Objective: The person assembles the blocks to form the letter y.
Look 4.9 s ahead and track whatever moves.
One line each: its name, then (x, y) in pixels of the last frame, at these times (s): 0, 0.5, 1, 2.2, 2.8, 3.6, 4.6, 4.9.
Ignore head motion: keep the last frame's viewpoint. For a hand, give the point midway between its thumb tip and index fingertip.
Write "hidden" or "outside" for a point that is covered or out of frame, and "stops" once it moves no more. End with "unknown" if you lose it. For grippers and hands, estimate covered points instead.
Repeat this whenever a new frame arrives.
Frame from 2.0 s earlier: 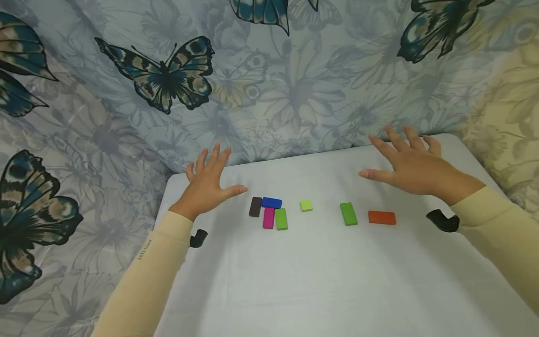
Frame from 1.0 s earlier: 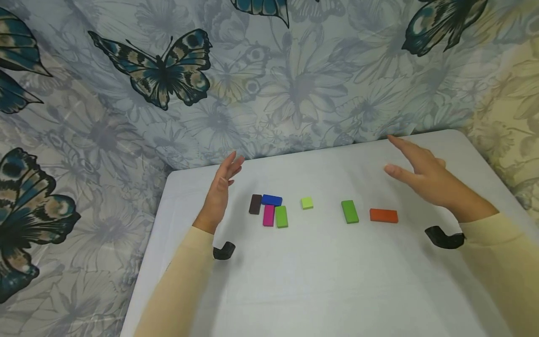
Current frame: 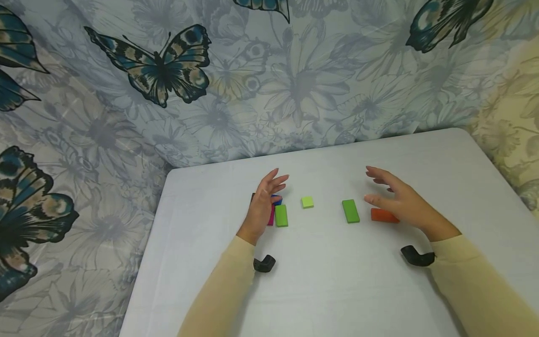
green rectangular block: (350, 211) (350, 211) (350, 211) (351, 201) (345, 190) (327, 187) (323, 190) (321, 191)
magenta rectangular block: (271, 216) (271, 216) (260, 216) stops
green rectangular block: (281, 215) (274, 214) (268, 213) stops
left hand: (281, 178) (307, 182) (316, 196) (313, 200) stops
right hand: (375, 182) (357, 191) (355, 204) (358, 203) (353, 191) (334, 187) stops

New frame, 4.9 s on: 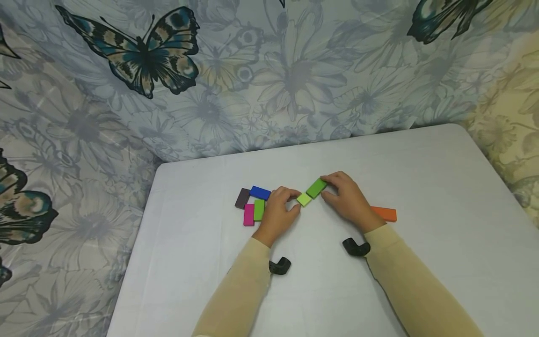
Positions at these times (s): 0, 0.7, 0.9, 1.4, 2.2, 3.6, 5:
left hand: (307, 200) (308, 200) (308, 200) (308, 200) (320, 205) unknown
right hand: (330, 184) (329, 186) (329, 186) (329, 186) (333, 177) (384, 170) (396, 206)

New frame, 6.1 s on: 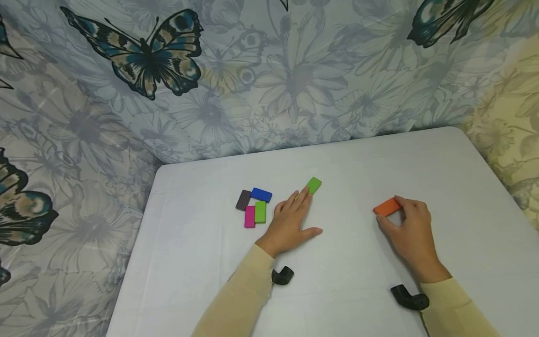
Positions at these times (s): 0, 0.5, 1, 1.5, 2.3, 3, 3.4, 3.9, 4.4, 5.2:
orange rectangular block: (387, 207) (383, 206) (378, 195) (364, 182) (345, 171) (333, 171) (330, 172) stops
right hand: (398, 209) (393, 207) (388, 196) (373, 183) (354, 171) (340, 171) (345, 168) (342, 171) stops

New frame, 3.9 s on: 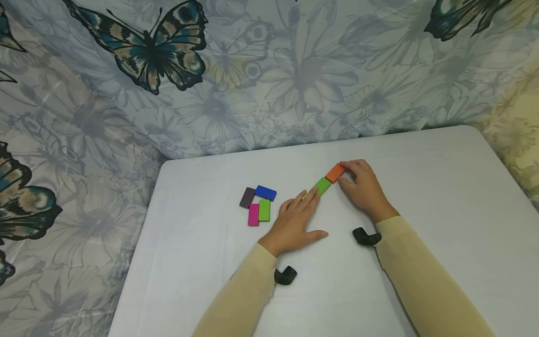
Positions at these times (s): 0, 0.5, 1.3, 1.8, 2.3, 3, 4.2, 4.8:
right hand: (349, 171) (348, 172) (347, 172) (348, 172) (349, 172) (349, 174) (325, 209) (321, 213)

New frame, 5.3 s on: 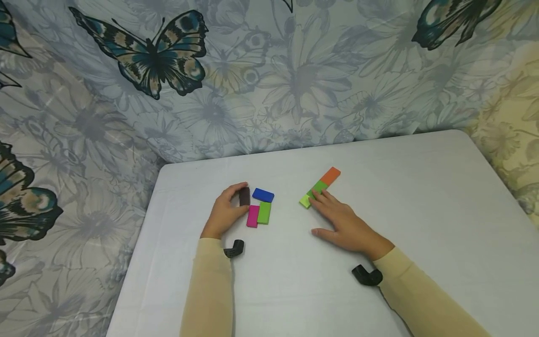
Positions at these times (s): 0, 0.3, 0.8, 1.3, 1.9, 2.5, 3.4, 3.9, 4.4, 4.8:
dark brown rectangular block: (244, 197) (241, 195) (235, 189) (235, 189) (233, 188) (232, 187) (239, 184) (246, 183) (260, 182) (267, 182)
left hand: (255, 195) (250, 193) (243, 186) (244, 187) (241, 187) (240, 187) (247, 185) (254, 184) (268, 183) (276, 181)

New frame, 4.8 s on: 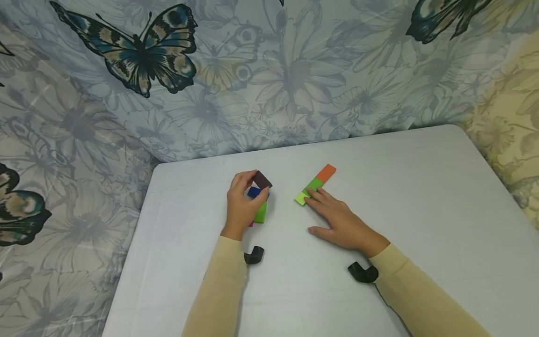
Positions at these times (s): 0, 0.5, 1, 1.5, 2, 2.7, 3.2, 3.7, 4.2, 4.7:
dark brown rectangular block: (262, 181) (274, 180) (284, 179) (292, 181) stops
left hand: (270, 180) (282, 180) (291, 179) (298, 180) (300, 182) (300, 182) (300, 183) (298, 174) (276, 164) (256, 160)

